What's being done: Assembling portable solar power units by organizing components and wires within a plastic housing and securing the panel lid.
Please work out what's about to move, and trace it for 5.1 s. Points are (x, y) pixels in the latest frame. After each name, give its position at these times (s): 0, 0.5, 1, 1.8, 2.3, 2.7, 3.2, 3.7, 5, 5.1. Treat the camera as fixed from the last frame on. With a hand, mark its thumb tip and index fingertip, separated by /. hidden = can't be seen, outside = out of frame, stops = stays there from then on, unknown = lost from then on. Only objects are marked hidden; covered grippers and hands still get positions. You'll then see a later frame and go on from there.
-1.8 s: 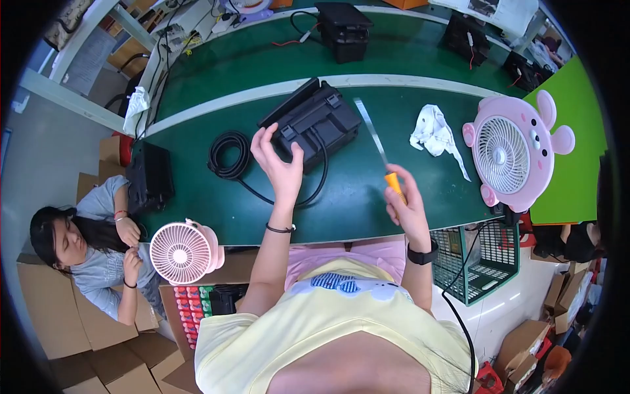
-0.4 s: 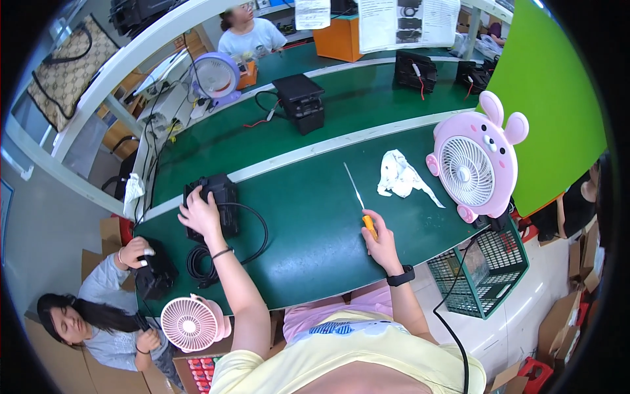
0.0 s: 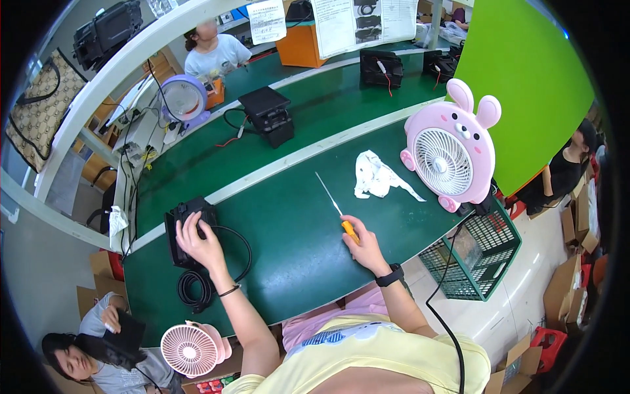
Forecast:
yellow-handled screwdriver: (339, 211) (342, 212) (339, 209) (334, 209) (332, 209) (334, 208) (338, 205) (372, 197) (362, 196) (362, 196)
black solar power unit: (268, 115) (268, 115) (268, 115) (268, 115) (268, 115) (268, 117) (268, 147) (318, 190) (319, 226) (322, 226)
coiled black cable: hidden hidden hidden hidden hidden hidden hidden (302, 193) (339, 232) (341, 232)
left hand: (200, 221)/(198, 214) (298, 208)/(288, 192) (278, 160)/(273, 156) (249, 123)/(250, 128) (249, 120)/(252, 127) (249, 124)/(249, 127) (246, 153)/(236, 140) (291, 196)/(287, 185) (324, 251)/(321, 229) (324, 248)/(320, 225)
right hand: (344, 236)/(344, 217) (346, 234)/(345, 216) (345, 231)/(343, 214) (340, 232)/(339, 213) (339, 233)/(338, 215) (340, 232)/(339, 214) (341, 230)/(341, 212) (362, 224)/(366, 206) (355, 234)/(360, 208) (356, 234)/(359, 208)

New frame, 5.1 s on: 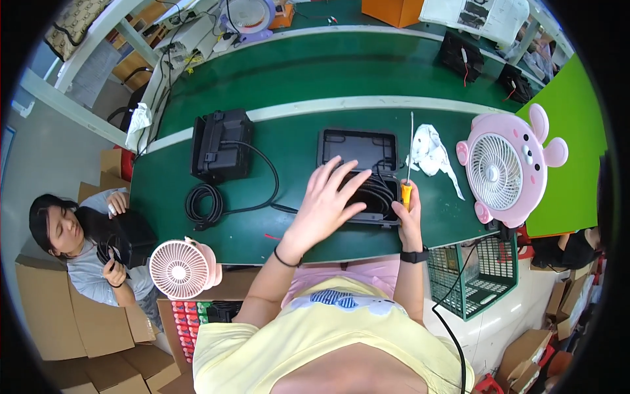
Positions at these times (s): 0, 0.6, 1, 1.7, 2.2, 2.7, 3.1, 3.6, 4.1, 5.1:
yellow-handled screwdriver: (409, 167) (409, 167) (408, 169) (409, 167) (409, 167) (408, 167) (408, 168) (425, 162) (404, 117) (424, 121)
coiled black cable: (373, 194) (370, 195) (338, 166) (277, 172) stops
left hand: (361, 205)/(368, 179) (362, 203)/(370, 173) (319, 162)/(318, 143) (329, 238)/(332, 233) (346, 190)/(332, 166) (322, 198)/(323, 186) (370, 211)/(370, 174) (372, 226)/(390, 202) (370, 234)/(386, 213) (373, 225)/(370, 207)
right hand: (391, 202)/(402, 178) (391, 202)/(401, 177) (391, 203)/(400, 177) (392, 203)/(402, 176) (391, 201)/(402, 176) (391, 202)/(400, 177) (392, 202)/(401, 176) (405, 179)/(410, 169) (394, 141)/(400, 128) (403, 142)/(409, 134)

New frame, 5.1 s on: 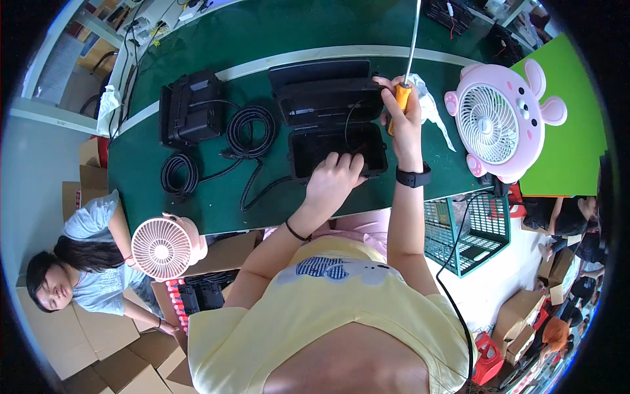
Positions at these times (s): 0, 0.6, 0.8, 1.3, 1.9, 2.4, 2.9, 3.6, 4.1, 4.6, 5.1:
yellow-handled screwdriver: (408, 67) (388, 56) (388, 57) (407, 72) (407, 90) (401, 87) (393, 90) (390, 94) (394, 94) (389, 93) (388, 96)
black solar power unit: (333, 125) (334, 124) (334, 124) (336, 127) (327, 113) (328, 112) (322, 114) stops
left hand: (359, 180)/(355, 160) (356, 179)/(355, 157) (356, 179)/(355, 159) (353, 184)/(358, 162) (350, 168)/(353, 145) (323, 161)/(320, 139) (309, 145)/(301, 126) (305, 138)/(285, 121) (303, 135)/(285, 124) (301, 126)/(279, 112) (289, 120)/(277, 116)
right hand: (387, 89)/(393, 80) (373, 79)/(379, 70) (374, 80)/(380, 72) (387, 97)/(394, 88) (377, 110)/(387, 104) (374, 108)/(383, 103) (367, 111)/(377, 106) (363, 114)/(372, 109) (368, 114)/(375, 109) (365, 114)/(371, 109) (364, 117)/(372, 113)

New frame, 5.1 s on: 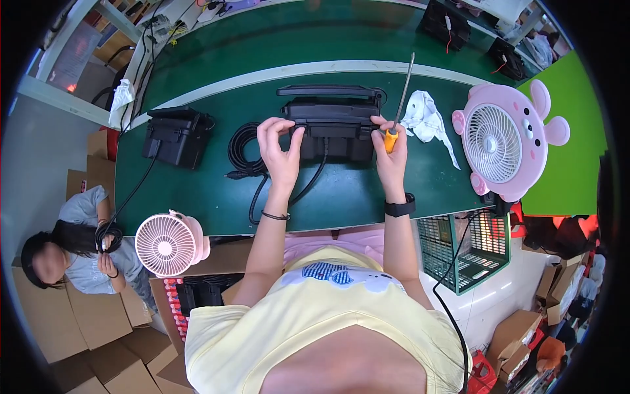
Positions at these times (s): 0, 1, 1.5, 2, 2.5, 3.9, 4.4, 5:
yellow-handled screwdriver: (399, 112) (402, 115) (400, 124) (396, 112) (400, 109) (380, 129) (358, 154) (355, 157)
black solar power unit: (332, 123) (332, 122) (330, 121) (330, 121) (330, 119) (319, 108) (315, 103) (313, 103)
left hand: (301, 129)/(290, 125) (300, 129)/(296, 113) (297, 127)/(281, 102) (300, 126)/(281, 103) (299, 125)/(280, 103) (331, 106)/(321, 82) (301, 90)/(301, 85) (297, 93)/(297, 85)
right hand: (374, 132)/(382, 128) (377, 136)/(385, 131) (372, 146)/(378, 141) (366, 128)/(375, 121) (364, 122)/(384, 120) (375, 154)/(385, 131) (371, 177)/(369, 159) (366, 178)/(364, 163)

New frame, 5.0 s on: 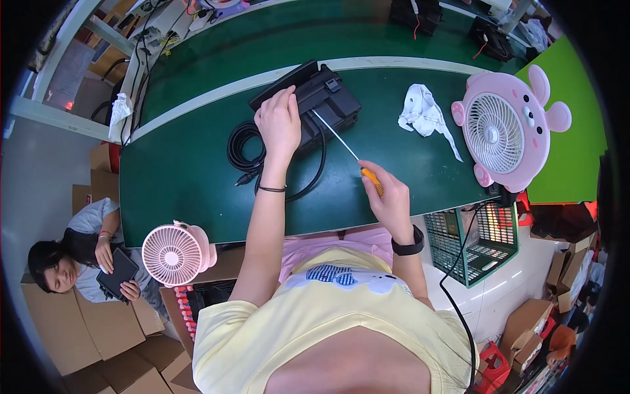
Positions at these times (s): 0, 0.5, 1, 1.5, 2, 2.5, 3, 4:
yellow-handled screwdriver: (355, 157) (349, 162) (342, 164) (395, 152) (405, 118) (420, 136) (427, 141) (416, 128)
black solar power unit: (309, 104) (306, 104) (306, 105) (305, 107) (322, 146) (328, 158) (329, 162) (184, 139)
left hand: (293, 96)/(292, 88) (288, 95)/(290, 88) (288, 95)/(289, 88) (285, 108)/(284, 97) (315, 168)/(316, 169) (352, 191)/(354, 180) (375, 200)/(369, 174) (228, 128)/(214, 109)
right hand: (367, 177)/(364, 163) (359, 181)/(352, 169) (354, 184)/(350, 169) (386, 176)/(394, 152) (381, 136)/(391, 127) (384, 152)/(399, 140) (384, 154)/(402, 146) (398, 139)/(398, 137)

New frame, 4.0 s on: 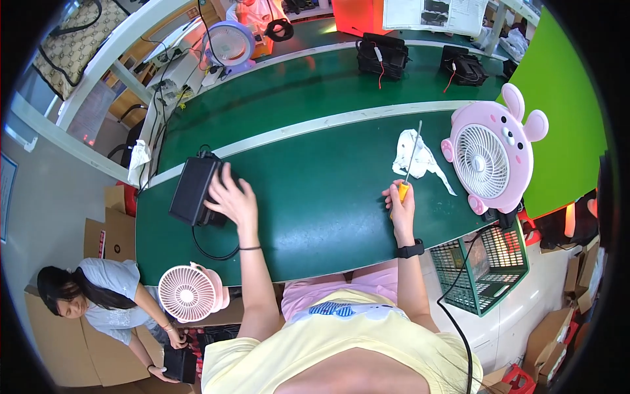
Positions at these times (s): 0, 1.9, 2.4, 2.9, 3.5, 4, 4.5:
yellow-handled screwdriver: (408, 171) (387, 153) (390, 152) (391, 152) (404, 159) (397, 157) (396, 157)
black solar power unit: (200, 190) (203, 172) stops
left hand: (239, 182)/(227, 165) (305, 196)/(304, 182) (305, 196)/(304, 182) (304, 196)/(303, 182) (302, 194)/(304, 188) (307, 199)/(309, 193) (307, 199)/(309, 193)
right hand: (392, 184)/(393, 182) (379, 170)/(380, 165) (382, 170)/(383, 164) (382, 170)/(382, 165) (391, 170)/(389, 167) stops

